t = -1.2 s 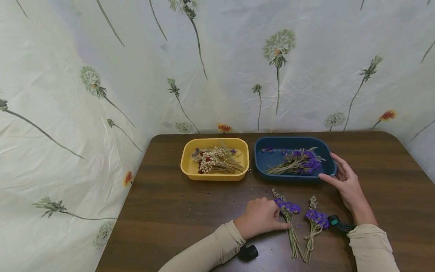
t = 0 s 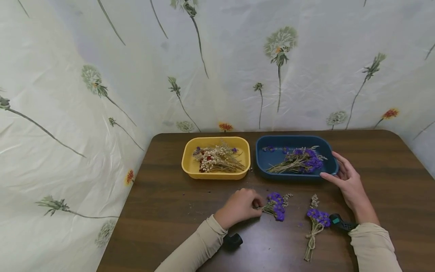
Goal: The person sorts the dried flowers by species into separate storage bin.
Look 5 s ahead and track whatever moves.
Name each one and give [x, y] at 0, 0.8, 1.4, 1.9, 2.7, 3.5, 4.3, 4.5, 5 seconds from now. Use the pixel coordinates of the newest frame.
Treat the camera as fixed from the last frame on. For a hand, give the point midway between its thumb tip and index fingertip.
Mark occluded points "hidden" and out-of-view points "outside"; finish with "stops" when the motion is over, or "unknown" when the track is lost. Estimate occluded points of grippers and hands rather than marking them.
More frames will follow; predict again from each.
purple dried flower bouquet: [271, 207] [270, 206] [271, 200] [275, 183] [284, 154] [294, 153] stops
left hand: [268, 207] [268, 204] [269, 199] [271, 184] [281, 158] [292, 155] stops

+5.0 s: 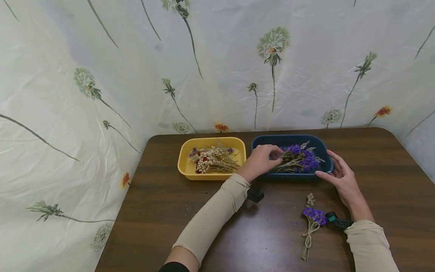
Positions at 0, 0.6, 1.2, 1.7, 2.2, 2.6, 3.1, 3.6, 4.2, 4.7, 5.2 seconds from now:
purple dried flower bouquet with twine bow: [313, 221] [313, 221] [313, 221] [311, 221] [291, 208] [285, 205] [286, 205] [287, 200] [280, 167] [278, 145] [285, 144]
left hand: [289, 156] [296, 183] [307, 212] [308, 220] [290, 208] [283, 200] [282, 202] [284, 198] [277, 170] [277, 150] [282, 146]

